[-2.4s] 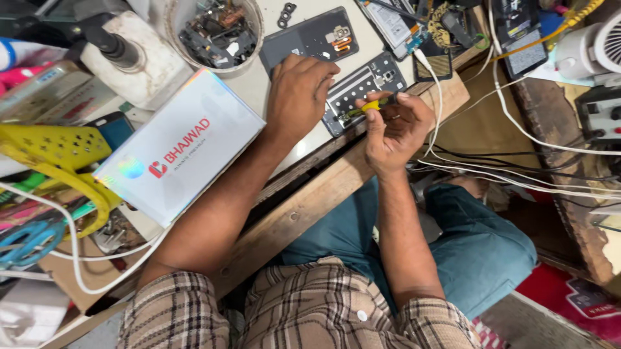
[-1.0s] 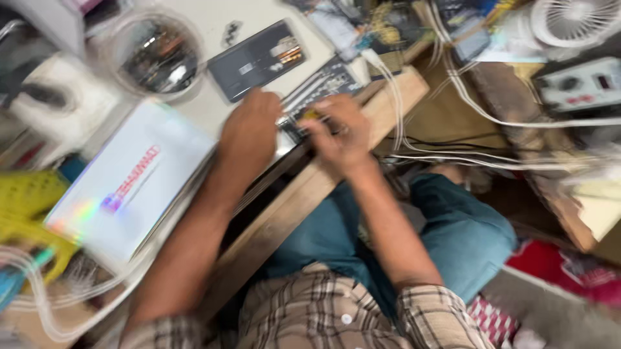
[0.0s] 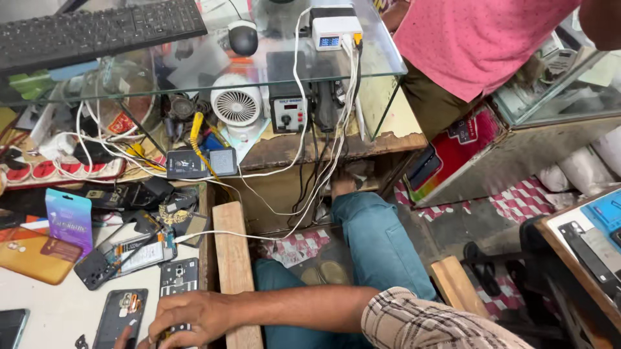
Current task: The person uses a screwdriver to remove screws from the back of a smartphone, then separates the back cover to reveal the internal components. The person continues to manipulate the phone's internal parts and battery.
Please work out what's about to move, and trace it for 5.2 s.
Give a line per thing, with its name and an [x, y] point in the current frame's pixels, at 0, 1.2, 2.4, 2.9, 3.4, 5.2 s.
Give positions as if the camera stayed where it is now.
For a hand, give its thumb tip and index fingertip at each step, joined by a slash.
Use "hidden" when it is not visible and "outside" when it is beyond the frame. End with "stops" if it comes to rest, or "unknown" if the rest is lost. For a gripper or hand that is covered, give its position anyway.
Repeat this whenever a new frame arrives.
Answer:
yellow and black screwdriver: [167, 333] outside [163, 343] [152, 346] [151, 337] [144, 340]
blue smartphone with exposed back: [179, 291] [171, 309] [174, 304] [169, 303] [155, 312] [141, 317]
left hand: [160, 333]/[147, 323] [153, 331]/[131, 316] [158, 340]/[155, 334] [164, 342]/[152, 328] outside [119, 340]/[105, 345]
right hand: outside/[155, 341] outside/[144, 342] outside/[149, 344] outside/[141, 345] [162, 337]/[148, 324] [153, 338]/[140, 327]

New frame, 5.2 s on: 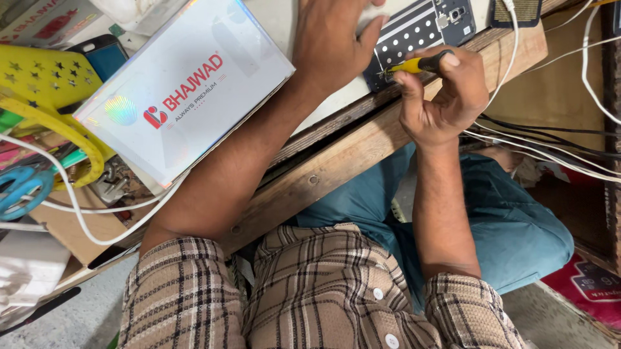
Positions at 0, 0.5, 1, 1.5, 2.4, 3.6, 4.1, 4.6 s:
yellow and black screwdriver: [413, 66] [396, 78] [392, 82] [384, 86] [386, 71] [362, 88] [408, 82] [422, 84]
blue smartphone with exposed back: [415, 37] [432, 39] [551, 38] [596, 76] [509, 81] [427, 84] [428, 90] [422, 75]
left hand: [379, 18]/[374, 2] [372, 47]/[387, 35] [353, 95]/[368, 62] [357, 95]/[370, 64] [334, 76]/[339, 51] [323, 58]/[330, 39] [321, 73]/[316, 61] unknown
right hand: [403, 71]/[453, 60] [393, 86]/[422, 72] [374, 89]/[399, 69] [380, 87]/[389, 66] [375, 81]/[387, 52] [355, 102]/[369, 72] [395, 92]/[437, 69] [409, 89]/[460, 65]

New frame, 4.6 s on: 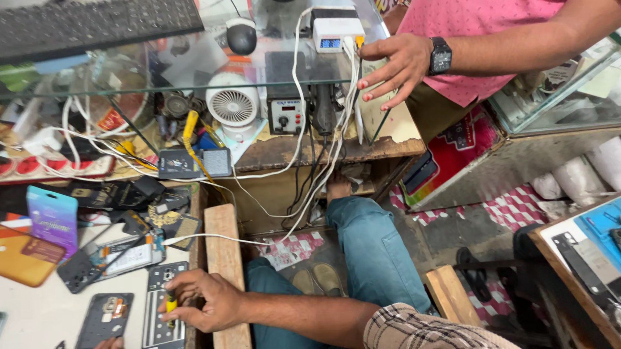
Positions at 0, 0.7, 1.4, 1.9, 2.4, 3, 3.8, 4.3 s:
yellow and black screwdriver: [171, 305] [189, 244] [179, 293] [167, 315] [180, 316] [170, 317] [173, 326] [169, 328]
blue smartphone with exposed back: [164, 305] [156, 296] [149, 304] [151, 306] [151, 312] [138, 302] [162, 285] [176, 286]
right hand: [173, 312]/[169, 281] [189, 256]/[195, 217] [183, 298]/[184, 271] [177, 319]/[170, 299] [182, 320]/[180, 304] [177, 322]/[172, 308] [180, 332]/[166, 327] [173, 333]/[158, 329]

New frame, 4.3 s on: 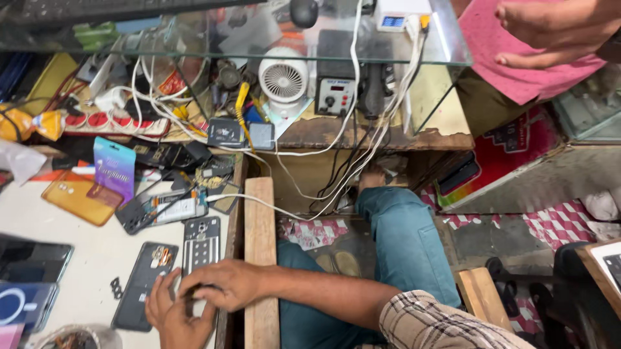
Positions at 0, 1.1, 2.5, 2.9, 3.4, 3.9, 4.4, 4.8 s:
yellow and black screwdriver: [192, 292] [187, 269] [188, 272] [189, 274] [187, 287] [173, 291] [178, 282] [177, 286]
blue smartphone with exposed back: [201, 254] [189, 258] [166, 274] [168, 276] [163, 268] [157, 259] stops
left hand: [210, 299]/[194, 282] [179, 296]/[167, 293] [157, 286]/[147, 288] [157, 292]/[149, 291] [159, 288]/[150, 286] [172, 297]/[168, 287] [186, 297]/[170, 289] [189, 294]/[173, 288]
right hand: [195, 297]/[182, 291] [198, 273]/[189, 264] [192, 272]/[192, 253] [194, 275]/[196, 255] [188, 291]/[190, 277] [180, 292]/[178, 279] [183, 294]/[183, 270] [182, 301]/[180, 280]

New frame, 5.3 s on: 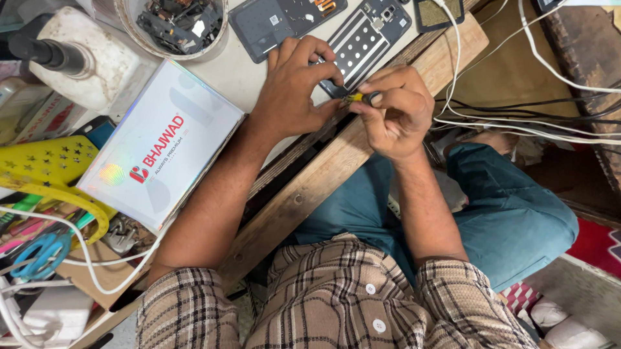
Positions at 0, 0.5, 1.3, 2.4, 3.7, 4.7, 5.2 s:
yellow and black screwdriver: [359, 97] [358, 92] [363, 81] [361, 74] [364, 75] [406, 36] hidden
blue smartphone with exposed back: [363, 46] [362, 50] [353, 56] [342, 60] [353, 39] [347, 43] [337, 39]
left hand: [335, 108]/[337, 87] [327, 105]/[337, 88] [347, 99]/[348, 40] [334, 94]/[329, 59] [329, 80]/[328, 69] [327, 60]/[325, 55] [291, 19]/[293, 5]
right hand: [352, 102]/[382, 99] [357, 99]/[375, 94] [353, 91]/[386, 76] [350, 96]/[387, 66] [353, 93]/[383, 70] [414, 39]/[456, 24] unknown

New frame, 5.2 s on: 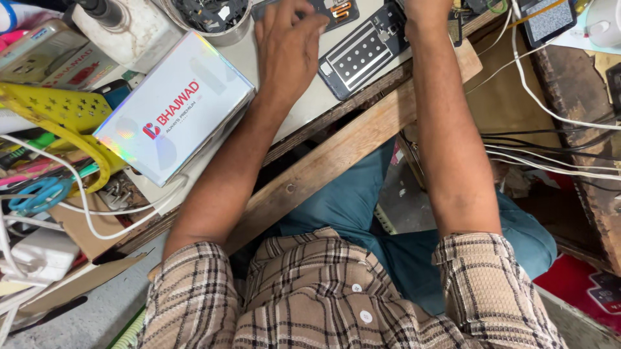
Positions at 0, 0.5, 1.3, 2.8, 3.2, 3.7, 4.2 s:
blue smartphone with exposed back: [362, 54] [357, 50] [386, 67] [244, 128] [224, 111] [148, 114] [156, 131]
SIM ejector pin on a string: hidden hidden hidden hidden outside [167, 133] [165, 184]
left hand: [322, 33]/[326, 21] [340, 92]/[322, 46] [346, 88]/[345, 74] [268, 157]/[253, 106] [240, 170]/[223, 102] [205, 166]/[108, 72] [217, 175]/[117, 86]

